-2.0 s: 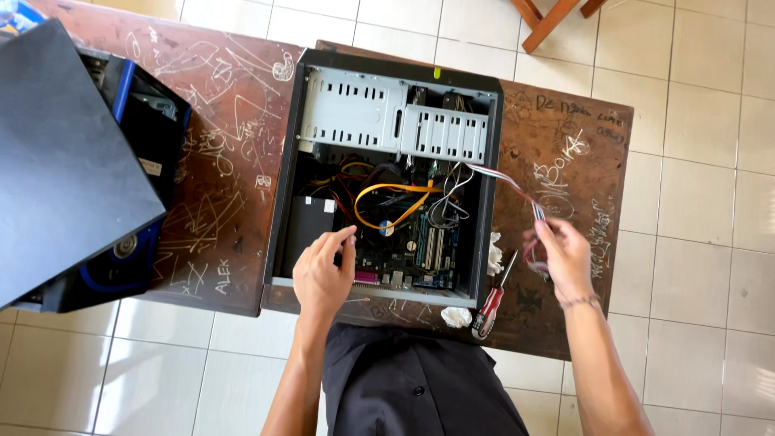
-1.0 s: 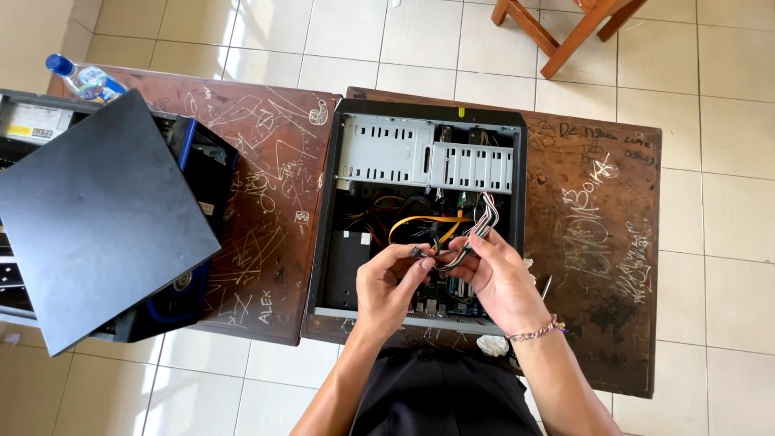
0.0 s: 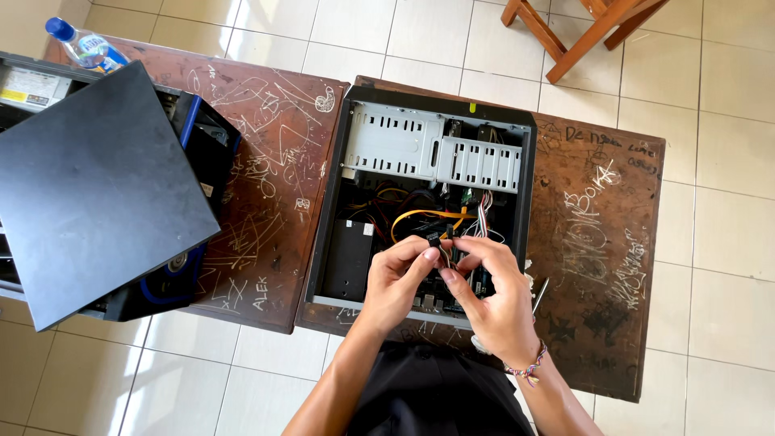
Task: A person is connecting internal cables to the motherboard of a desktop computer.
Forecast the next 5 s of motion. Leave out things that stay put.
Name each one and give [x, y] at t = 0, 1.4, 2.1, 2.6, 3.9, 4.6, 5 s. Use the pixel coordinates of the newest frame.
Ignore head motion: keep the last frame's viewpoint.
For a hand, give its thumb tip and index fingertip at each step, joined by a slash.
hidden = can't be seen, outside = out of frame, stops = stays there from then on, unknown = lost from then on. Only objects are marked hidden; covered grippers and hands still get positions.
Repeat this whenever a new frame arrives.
multicolored front-panel cable bundle: [481, 225] [479, 212] [484, 224] [483, 232] [472, 236] stops
left hand: [434, 250]/[442, 267] [454, 226]/[464, 227] [477, 257]/[482, 258] [491, 286]/[496, 289] [483, 290]/[478, 291] [484, 288]/[479, 286] [486, 287]/[482, 283]
right hand: [447, 271]/[456, 244] [603, 254]/[578, 246] [458, 262]/[471, 262] [447, 263]/[463, 276] [444, 274]/[443, 263] [447, 274]/[445, 265] [441, 274]/[437, 279]

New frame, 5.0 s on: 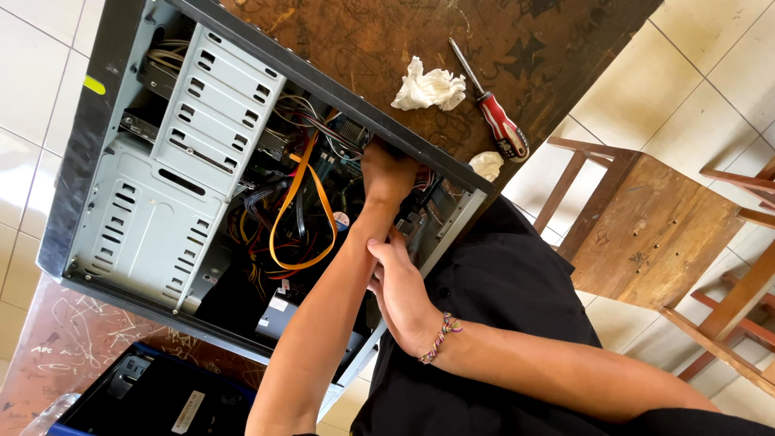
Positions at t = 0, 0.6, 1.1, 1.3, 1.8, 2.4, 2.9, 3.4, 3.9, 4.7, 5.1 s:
multicolored front-panel cable bundle: [343, 142] [344, 142] [344, 144] [344, 144] [344, 145] [347, 143] [358, 142] [347, 138] stops
left hand: [416, 152]/[410, 154] [413, 148]/[408, 147] [411, 158]/[405, 152] [413, 161]/[403, 154] [413, 161]/[407, 154] [425, 157]/[419, 152] [433, 181]/[444, 180] [410, 169]/[418, 162] [422, 161]/[428, 152] [429, 155]/[431, 150] [433, 154]/[429, 156]
right hand: [370, 245]/[377, 224] [377, 248]/[370, 229] [371, 257]/[367, 239] [371, 257]/[369, 239] [371, 256]/[368, 241] [366, 256]/[358, 238] [359, 277]/[347, 248] [353, 262]/[357, 232] [351, 257]/[357, 233] stops

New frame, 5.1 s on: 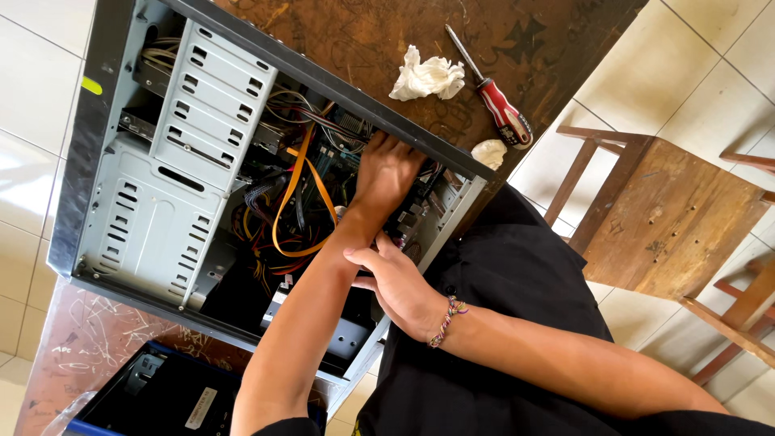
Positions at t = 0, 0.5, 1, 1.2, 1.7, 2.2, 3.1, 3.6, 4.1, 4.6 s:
left hand: [428, 148]/[424, 151] [428, 149]/[424, 158] [424, 148]/[429, 147] [419, 151]/[423, 149] [420, 151]/[419, 143] [422, 149]/[418, 148] [417, 154]/[417, 138] [426, 153]/[421, 148] [413, 153]/[415, 149] [417, 157]/[408, 154]
right hand: [341, 252]/[359, 230] [345, 253]/[360, 238] [338, 251]/[363, 237] [341, 251]/[361, 229] [338, 253]/[367, 224] [368, 221]/[401, 208] [389, 179]/[433, 169] [394, 176]/[436, 168] [369, 188]/[429, 153] [415, 186]/[416, 180]

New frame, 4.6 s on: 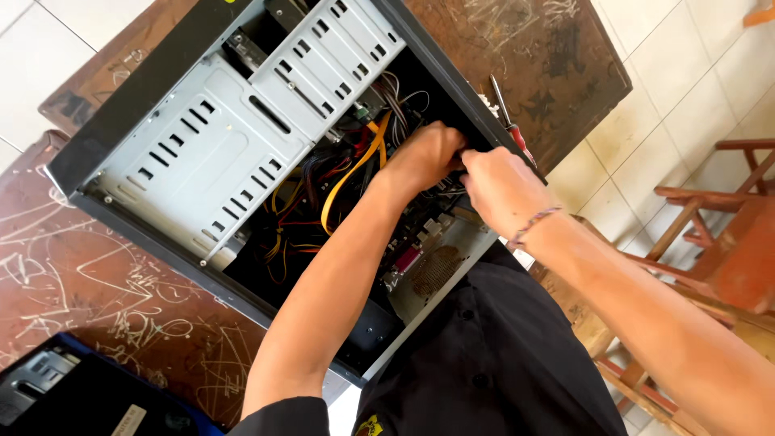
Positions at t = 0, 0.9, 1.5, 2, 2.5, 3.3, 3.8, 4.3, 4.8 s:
multicolored front-panel cable bundle: [397, 119] [413, 119] [406, 115] [402, 105] [416, 111] [414, 114] [418, 114] stops
left hand: [464, 163]/[455, 160] [448, 155]/[451, 158] [448, 150]/[449, 162] [468, 161]/[470, 144] [466, 156]/[474, 155] [467, 172]/[465, 178] [483, 171]/[482, 172] [485, 171]/[480, 172] [481, 167]/[492, 163]
right hand: [472, 182]/[469, 179] [482, 170]/[483, 173] [477, 176]/[485, 179] [468, 184]/[472, 182] [570, 173]/[549, 151] [548, 201]/[563, 167] [545, 204]/[563, 170] [542, 204]/[561, 171] [543, 210]/[561, 174]

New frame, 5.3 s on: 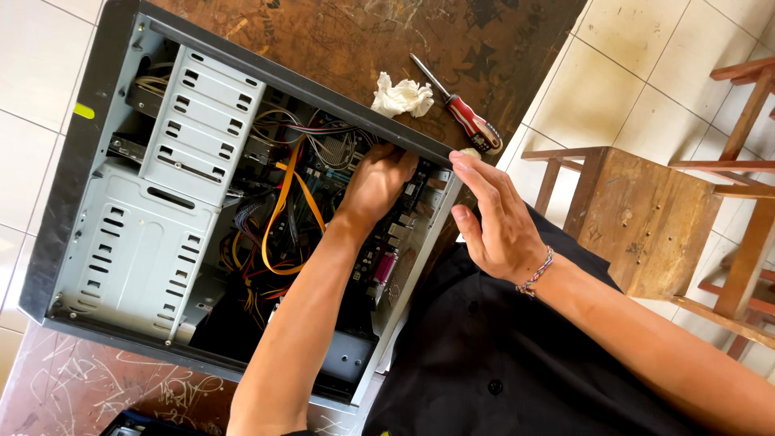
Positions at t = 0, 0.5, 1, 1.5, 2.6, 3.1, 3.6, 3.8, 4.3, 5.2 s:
multicolored front-panel cable bundle: [337, 131] [334, 129] [332, 129] [339, 127] [344, 125] [327, 139] [324, 183] [337, 228] [358, 218] [322, 125]
left hand: [411, 167]/[417, 164] [418, 165]/[424, 160] [410, 159]/[413, 160] [402, 166]/[421, 167] [409, 163]/[436, 135] [390, 180]/[403, 168] [352, 201]/[340, 184] [328, 200]/[328, 191] [366, 226]/[365, 212] [364, 179]/[365, 194]
right hand: [456, 206]/[455, 165] [452, 208]/[452, 166] [445, 200]/[446, 162] [435, 126]/[430, 95] [434, 128]/[437, 93] [434, 130]/[427, 96] [343, 233]/[337, 199] [336, 221]/[332, 217] [350, 191]/[349, 174] [384, 135]/[396, 130]

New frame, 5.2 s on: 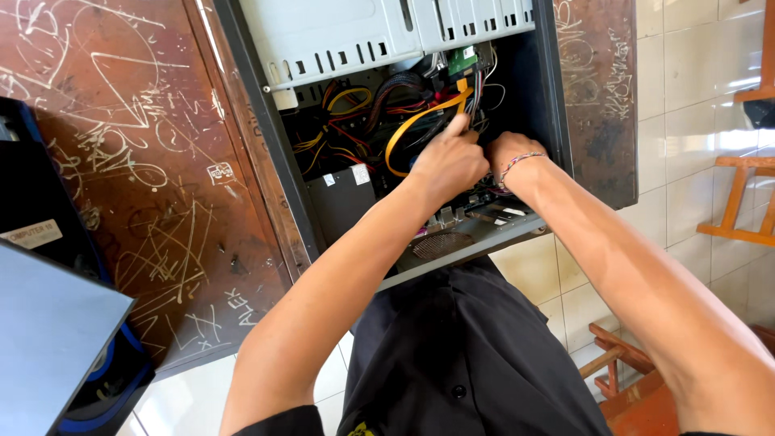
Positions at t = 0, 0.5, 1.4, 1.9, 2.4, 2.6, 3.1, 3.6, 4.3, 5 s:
right hand: [490, 154]/[496, 160] [494, 154]/[493, 162] [506, 154]/[497, 163] [510, 164]/[500, 171] [510, 161]/[500, 166] [507, 159]/[498, 164] [498, 167]/[494, 164] [498, 163]/[495, 167] stops

